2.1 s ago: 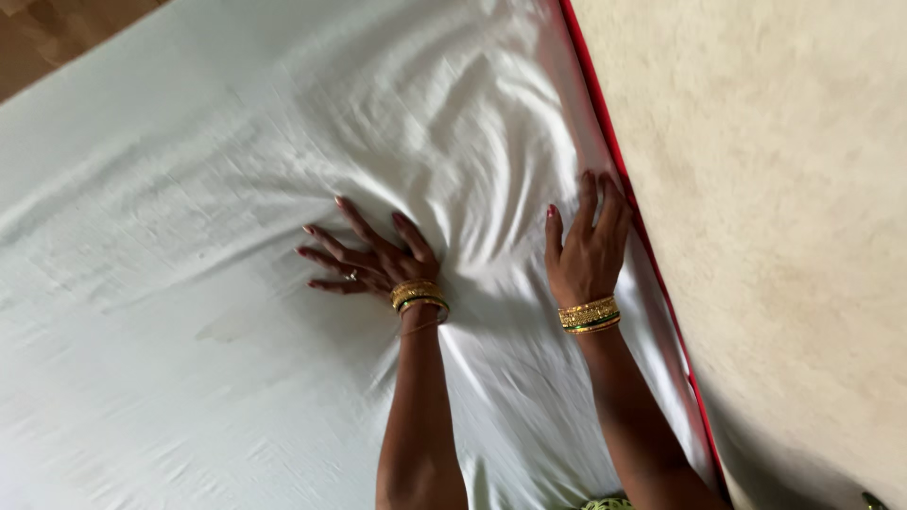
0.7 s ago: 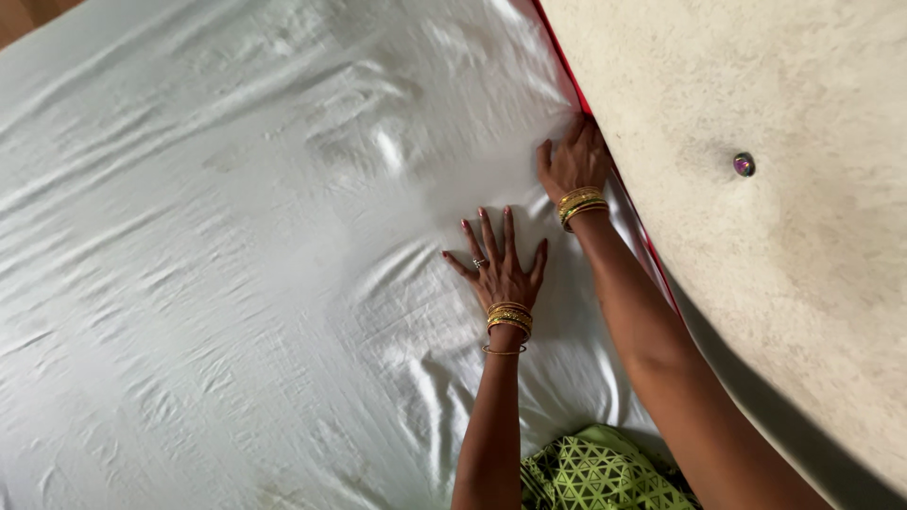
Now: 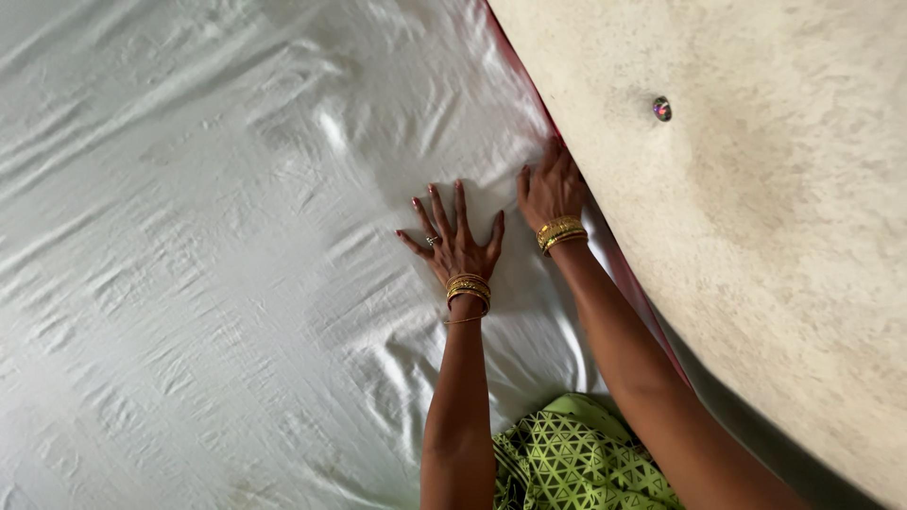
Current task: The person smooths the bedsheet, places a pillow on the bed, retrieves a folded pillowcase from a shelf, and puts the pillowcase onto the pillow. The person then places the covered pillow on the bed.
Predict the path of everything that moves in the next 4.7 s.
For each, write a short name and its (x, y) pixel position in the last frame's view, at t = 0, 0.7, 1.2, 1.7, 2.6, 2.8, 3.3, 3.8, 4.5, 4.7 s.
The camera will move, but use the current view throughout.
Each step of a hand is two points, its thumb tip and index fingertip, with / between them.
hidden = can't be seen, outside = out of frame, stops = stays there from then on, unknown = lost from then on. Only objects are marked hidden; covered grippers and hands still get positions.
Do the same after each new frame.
left hand: (501, 217)/(457, 180) (387, 221)/(350, 207) (417, 303)/(373, 288) (380, 402)/(297, 430) (320, 422)/(262, 437) (316, 458)/(281, 478) outside outside outside outside
right hand: (526, 167)/(559, 137) (419, 243)/(390, 219) (459, 240)/(488, 205) (357, 377)/(349, 355) (327, 380)/(320, 354) (317, 400)/(312, 369) (312, 467)/(310, 454) outside outside outside

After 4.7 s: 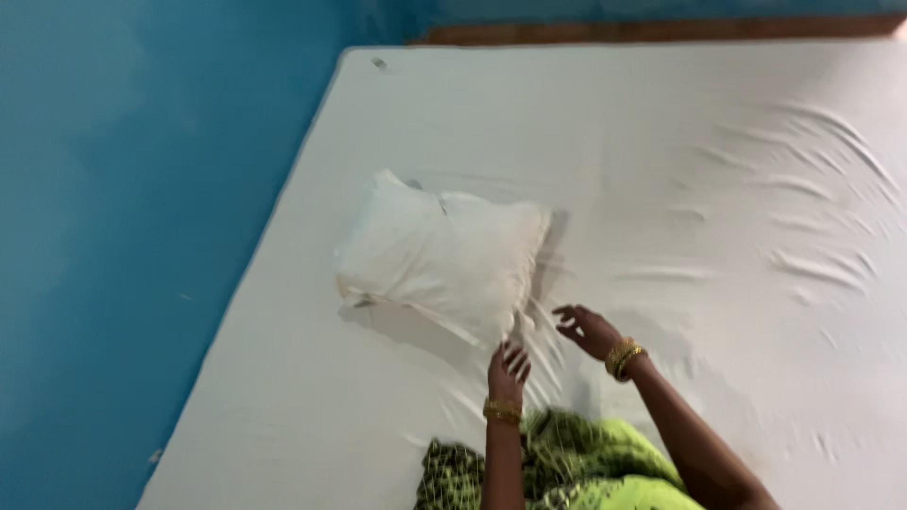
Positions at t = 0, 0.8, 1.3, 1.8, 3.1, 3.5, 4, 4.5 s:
white pillow: (442, 259) (442, 259) (442, 259) (466, 238) (459, 244) (451, 254) (440, 272) (435, 301)
white pillow: (494, 262) (494, 262) hidden hidden (595, 277) (589, 307) (297, 392) (305, 493)
left hand: (499, 346)/(508, 341) (496, 357)/(501, 355) (490, 315)/(459, 338) (461, 291)/(438, 326) (432, 301)/(403, 326) (430, 310)/(391, 359) (432, 330)/(399, 396) (433, 352)/(413, 431)
right hand: (560, 328)/(555, 314) (557, 284)/(551, 279) (518, 287)/(516, 265) (489, 266)/(503, 225) (489, 261)/(506, 239) (489, 237)/(493, 238) (458, 265)/(464, 264) (436, 274)/(439, 277)

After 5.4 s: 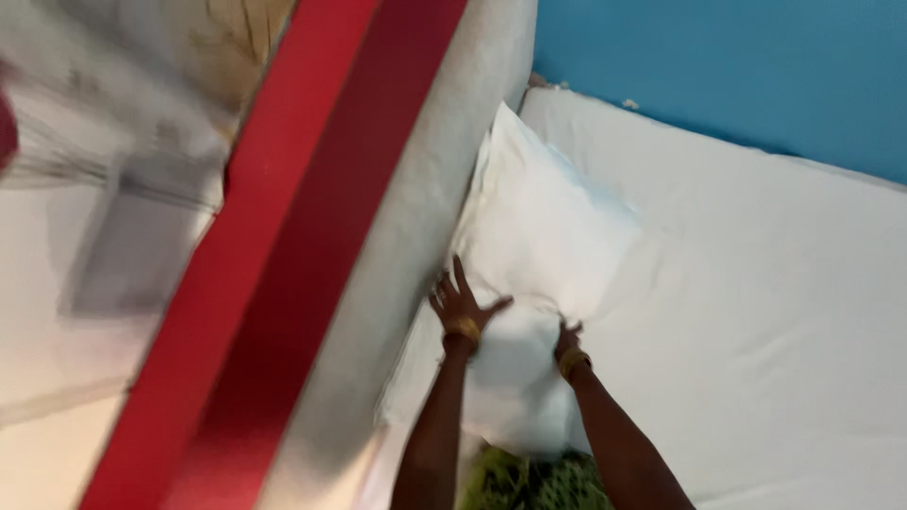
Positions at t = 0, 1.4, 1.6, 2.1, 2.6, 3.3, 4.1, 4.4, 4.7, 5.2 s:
white pillow: (527, 290) (503, 362) (498, 401) (438, 448) outside outside (387, 438) (404, 370) (419, 368) (414, 355)
white pillow: (479, 177) (465, 206) stops
left hand: (513, 302)/(453, 258) (508, 405)/(452, 385) (504, 427)/(457, 406) (411, 486)/(379, 451) outside outside (346, 435)/(319, 418) (365, 381)/(351, 358) (385, 368)/(369, 350) (389, 368)/(367, 339)

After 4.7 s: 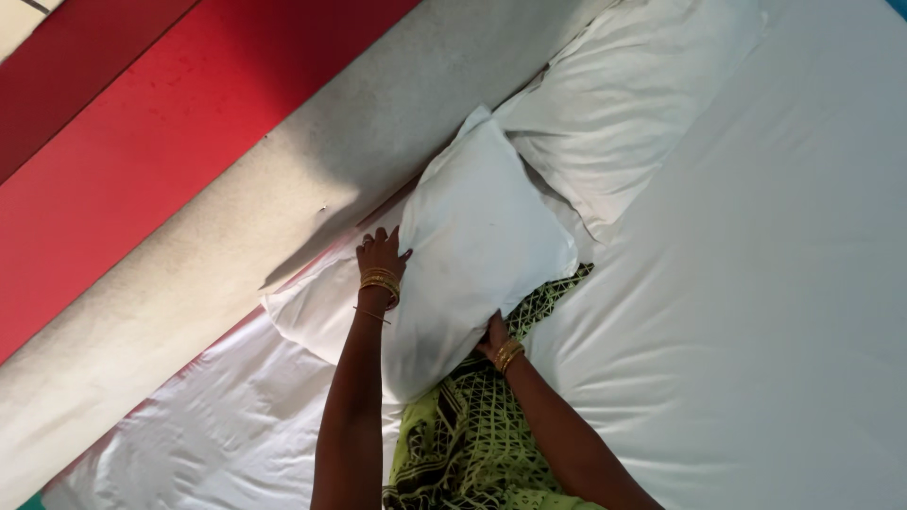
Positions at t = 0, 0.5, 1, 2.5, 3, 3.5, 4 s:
white pillow: (442, 262) (441, 247) (362, 308) (362, 308) (362, 308) hidden hidden
left hand: (408, 251)/(396, 225) (412, 252)/(398, 213) (401, 382)/(365, 363) outside outside outside outside
right hand: (494, 294)/(474, 299) (491, 284)/(484, 285) (427, 336)/(451, 316) outside outside outside outside

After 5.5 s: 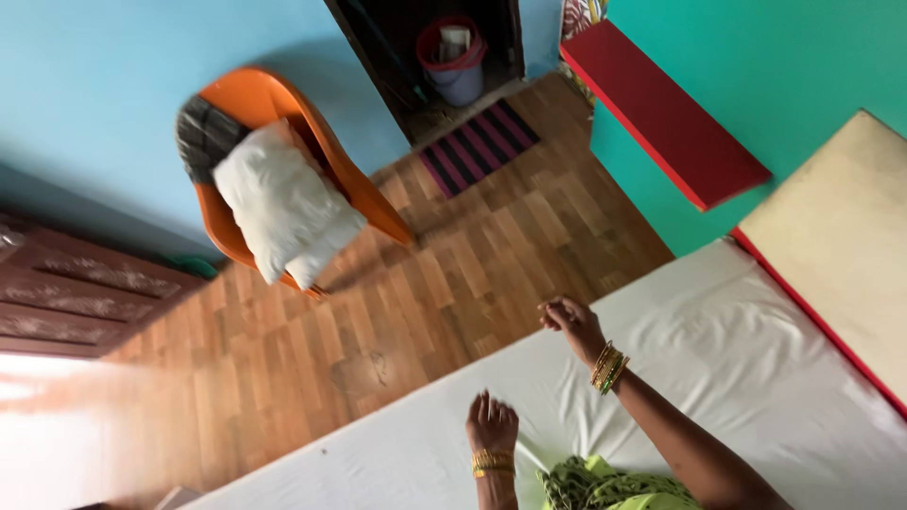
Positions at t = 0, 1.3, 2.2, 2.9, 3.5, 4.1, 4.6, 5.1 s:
left hand: (477, 396)/(484, 391) (572, 274)/(580, 277) (637, 190)/(631, 196) (780, 40)/(802, 7) (835, 41)/(861, 42) (850, 48)/(886, 12) outside outside
right hand: (549, 307)/(542, 310) (652, 275)/(664, 238) (650, 242)/(657, 209) (691, 246)/(700, 216) outside outside outside outside

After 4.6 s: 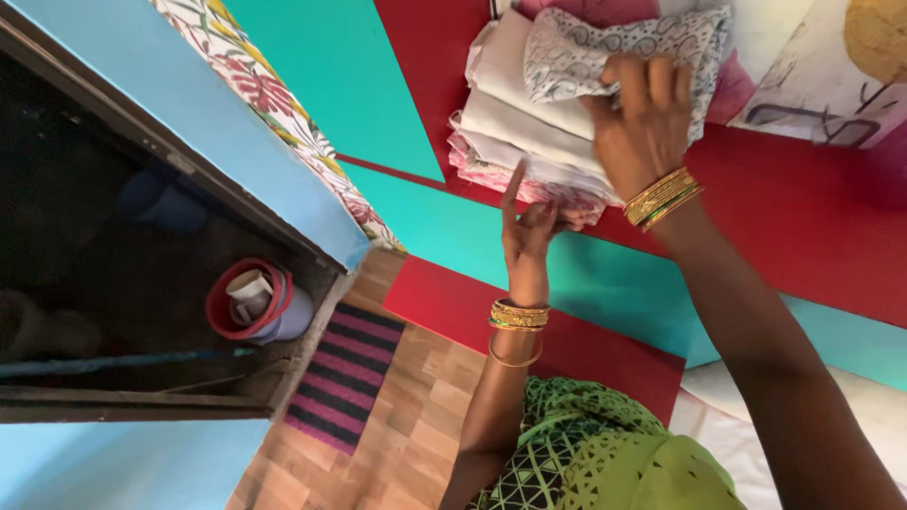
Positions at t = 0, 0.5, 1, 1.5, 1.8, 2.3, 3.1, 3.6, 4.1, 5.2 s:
folded blue-patterned cloth: (624, 60) (588, 140) (593, 139) (529, 281) (560, 160) (457, 166) (364, 233) hidden hidden hidden
folded white pillowcase: (524, 102) (524, 102) (524, 126) (451, 297) (485, 296) (456, 318) (300, 505) outside outside outside
left hand: (551, 214)/(521, 168) (536, 256)/(510, 220) (529, 265)/(501, 226) (454, 318)/(485, 283) (437, 322)/(471, 287) (417, 341)/(449, 312) outside/(290, 481) outside outside outside
right hand: (584, 107)/(596, 101) (523, 183)/(559, 178) (561, 152)/(576, 141) (511, 312)/(506, 288) (564, 186)/(558, 141) (410, 219)/(395, 168) (304, 466)/(295, 421) outside outside outside

